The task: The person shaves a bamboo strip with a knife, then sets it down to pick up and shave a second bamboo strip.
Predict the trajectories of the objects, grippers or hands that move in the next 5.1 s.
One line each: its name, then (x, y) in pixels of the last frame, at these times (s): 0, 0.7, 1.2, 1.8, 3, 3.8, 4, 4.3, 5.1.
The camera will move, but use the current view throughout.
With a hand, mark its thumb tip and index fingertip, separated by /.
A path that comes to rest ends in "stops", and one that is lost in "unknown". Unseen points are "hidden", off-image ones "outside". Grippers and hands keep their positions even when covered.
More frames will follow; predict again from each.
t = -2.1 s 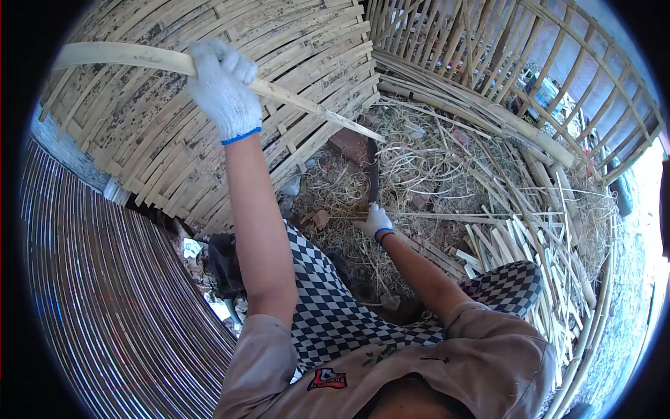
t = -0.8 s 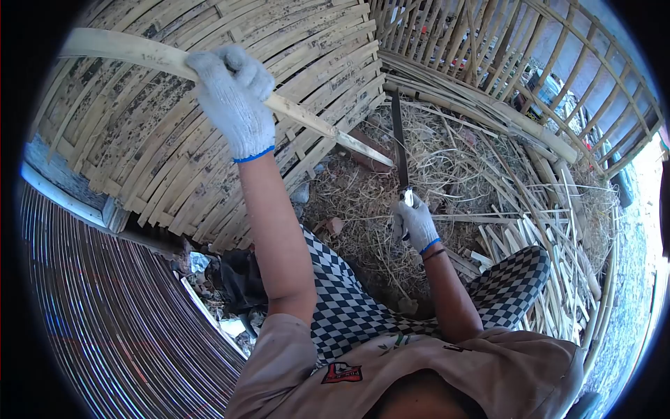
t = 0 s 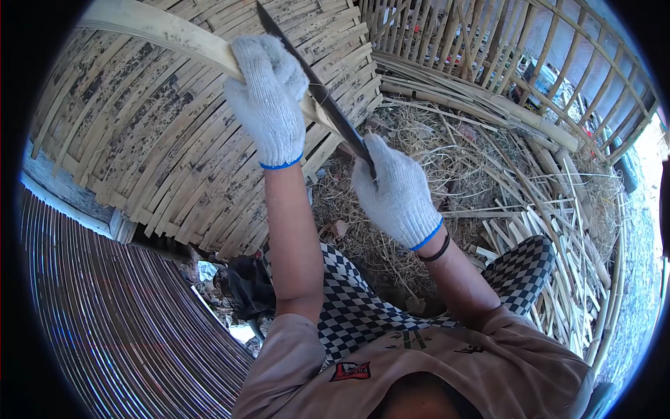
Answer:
long pale bamboo strip: (232, 61) (291, 96) (276, 122) (291, 118) (275, 131) (277, 134) (278, 132) (285, 130) (338, 112)
long dark-bladed knife: (317, 89) (320, 90) (284, 99) (279, 82) (332, 122) (340, 123) (280, 122) (350, 130) (355, 124)
left hand: (242, 35)/(273, 70) (218, 25)/(262, 56) (135, 88)/(174, 128) (140, 77)/(190, 130) (146, 99)/(178, 125) (144, 97)/(177, 123) (162, 85)/(189, 110) (148, 75)/(180, 123) (227, 32)/(252, 102)
right hand: (364, 163)/(370, 160) (351, 153)/(359, 151) (333, 182)/(344, 173) (344, 169)/(352, 165) (358, 187)/(364, 178) (362, 187)/(368, 181) (348, 190)/(355, 181) (367, 181)/(373, 177) (382, 173)/(386, 169)

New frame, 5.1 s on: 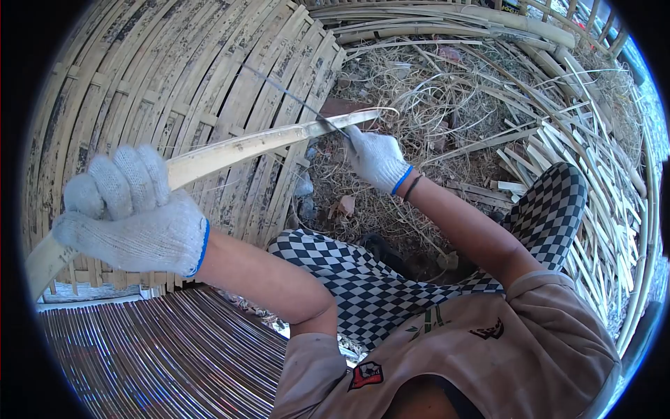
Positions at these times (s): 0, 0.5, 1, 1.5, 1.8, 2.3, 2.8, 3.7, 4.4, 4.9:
long pale bamboo strip: (209, 158) (208, 160) (210, 161) (207, 162) (184, 169) (112, 218) (55, 179) (113, 181) (135, 168) (200, 147)
long dark-bladed knife: (304, 105) (347, 117) (371, 115) (368, 116) (390, 124) (282, 95) (121, 112) (174, 122) (235, 97) (224, 112)
left hand: (63, 207)/(118, 231) (74, 207)/(114, 230) (82, 212)/(115, 232) (90, 211)/(111, 201) (68, 259)/(104, 230) (64, 264)/(88, 198) (60, 181)/(92, 151) (57, 195)/(90, 162) (69, 196)/(96, 164) (63, 243)/(96, 211)
right hand: (355, 144)/(359, 137) (375, 145)/(376, 139) (387, 141)/(390, 137) (385, 142)/(389, 139) (398, 146)/(403, 147) (348, 148)/(349, 133) (234, 170)/(246, 144) (269, 173)/(283, 156) (314, 154)/(322, 137) (319, 167)/(326, 154)

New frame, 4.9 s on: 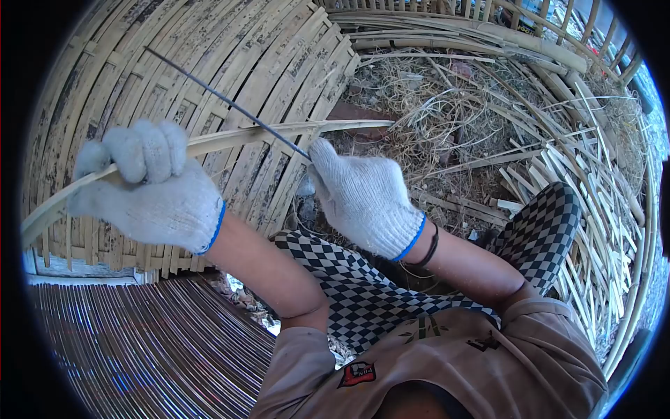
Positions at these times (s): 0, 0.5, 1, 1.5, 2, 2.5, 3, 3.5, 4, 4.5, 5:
long pale bamboo strip: (215, 141) (219, 145) (228, 145) (231, 145) (238, 145) (222, 169) (200, 195) (103, 211) (114, 197) (204, 167) (206, 157)
long dark-bladed knife: (239, 109) (325, 105) (329, 103) (360, 125) (397, 122) (400, 130) (403, 150) (244, 114) (245, 100) (340, 118) (374, 119)
left hand: (69, 219)/(107, 192) (72, 217)/(116, 200) (70, 217)/(117, 203) (68, 211)/(116, 200) (61, 218)/(109, 203) (94, 252)/(123, 241) (92, 303)/(131, 247) (62, 253)/(125, 218) (63, 240)/(135, 210) (64, 241)/(125, 217) (65, 245)/(117, 214)
right hand: (325, 172)/(333, 159) (349, 152)/(353, 145) (365, 143)/(368, 133) (386, 154)/(388, 146) (405, 150)/(409, 147) (412, 161)/(415, 158) (407, 171)/(409, 171) (322, 188)/(333, 175) (329, 181)/(340, 170) (358, 161)/(366, 153) (388, 155)/(393, 149)

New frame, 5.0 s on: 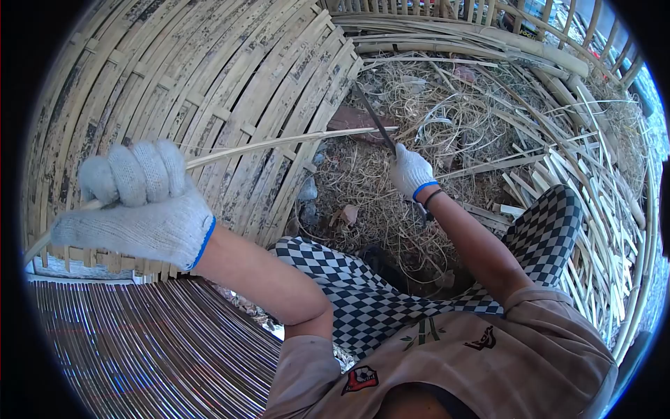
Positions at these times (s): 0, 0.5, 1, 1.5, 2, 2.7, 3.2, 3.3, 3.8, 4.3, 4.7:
long pale bamboo strip: (209, 158) (213, 146) (153, 149) (104, 208) (207, 190) (178, 225) (195, 206) (191, 207) (204, 196) (206, 194) (212, 191)
long dark-bladed knife: (378, 123) (404, 133) (371, 126) (207, 128) (239, 149) (215, 168) (228, 145) (232, 146) (272, 141) (259, 141) (300, 140)
left hand: (61, 247)/(115, 216) (58, 233)/(114, 204) (67, 215)/(94, 152) (72, 263)/(129, 217) (74, 250)/(128, 213) (60, 323)/(106, 307) (50, 276)/(114, 286) (48, 277)/(111, 289) (48, 265)/(111, 277) (52, 290)/(109, 281) (55, 272)/(114, 261)
right hand: (392, 160)/(397, 154) (414, 163)/(418, 159) (387, 169)/(393, 165) (310, 206)/(326, 193) (333, 216)/(346, 209) (314, 241)/(326, 223) (326, 216)/(323, 196) (331, 217)/(327, 198) (342, 205)/(342, 190) (352, 197)/(353, 181) (356, 182)/(353, 166)

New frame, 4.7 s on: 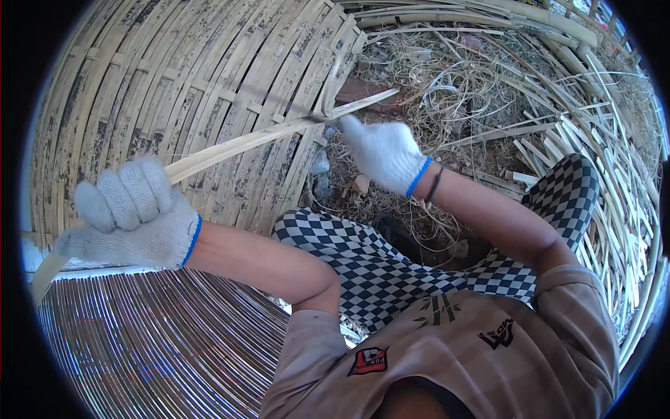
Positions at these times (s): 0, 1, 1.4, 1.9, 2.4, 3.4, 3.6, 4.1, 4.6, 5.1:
long pale bamboo strip: (209, 157) (209, 171) (217, 172) (214, 167) (209, 170) (234, 109) (232, 108) (241, 104) (241, 106) (225, 114)
long dark-bladed knife: (298, 109) (258, 123) (252, 129) (278, 117) (325, 107) (345, 92) (358, 86) (377, 90) (362, 89) (406, 115)
left hand: (69, 243)/(121, 225) (75, 324)/(111, 274) (86, 330)/(117, 275) (75, 315)/(114, 268) (76, 302)/(114, 262) (92, 140)/(146, 151) (91, 145)/(145, 150) (95, 134)/(143, 144) (94, 139)/(139, 148) (95, 189)/(137, 154)
right hand: (356, 146)/(352, 131) (340, 159)/(345, 146) (342, 164)/(344, 151) (351, 157)/(354, 148) (372, 143)/(374, 136) (383, 123)/(383, 117) (383, 113)/(384, 107) (395, 120)/(399, 115) (391, 117)/(394, 113) (408, 139)/(413, 146)

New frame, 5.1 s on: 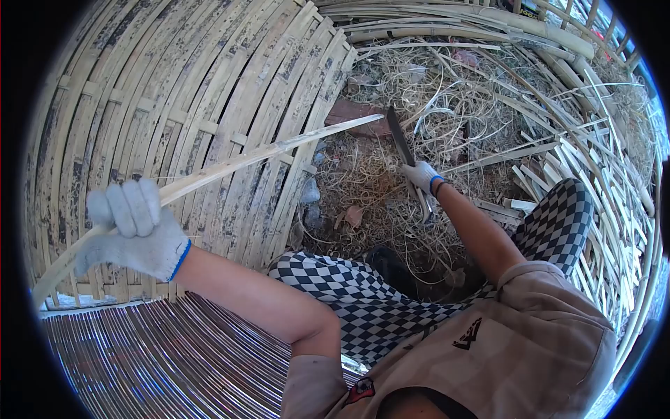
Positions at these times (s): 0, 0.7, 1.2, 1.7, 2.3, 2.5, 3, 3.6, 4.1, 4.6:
long pale bamboo strip: (204, 176) (167, 216) (176, 239) (173, 224) (172, 223) (172, 222) (192, 189) (188, 190) (204, 176) (213, 171)
long dark-bladed knife: (401, 141) (273, 101) (161, 119) (176, 121) (175, 131) (242, 120) (227, 134) (212, 141) (327, 105) (346, 97)
left hand: (77, 280)/(112, 234) (57, 265)/(109, 220) (57, 274)/(117, 232) (55, 261)/(114, 233) (61, 265)/(117, 237) (61, 274)/(115, 247) (80, 282)/(124, 251) (88, 275)/(127, 248) (82, 270)/(124, 242) (81, 262)/(122, 239)
right hand: (403, 167)/(408, 174) (340, 178)/(349, 161) (268, 199)/(281, 181) (272, 189)/(281, 169) (282, 199)/(291, 178) (298, 179)/(306, 162) (310, 192)/(309, 176) (295, 177)/(296, 163) (350, 150)/(353, 141) (366, 133)/(372, 126)

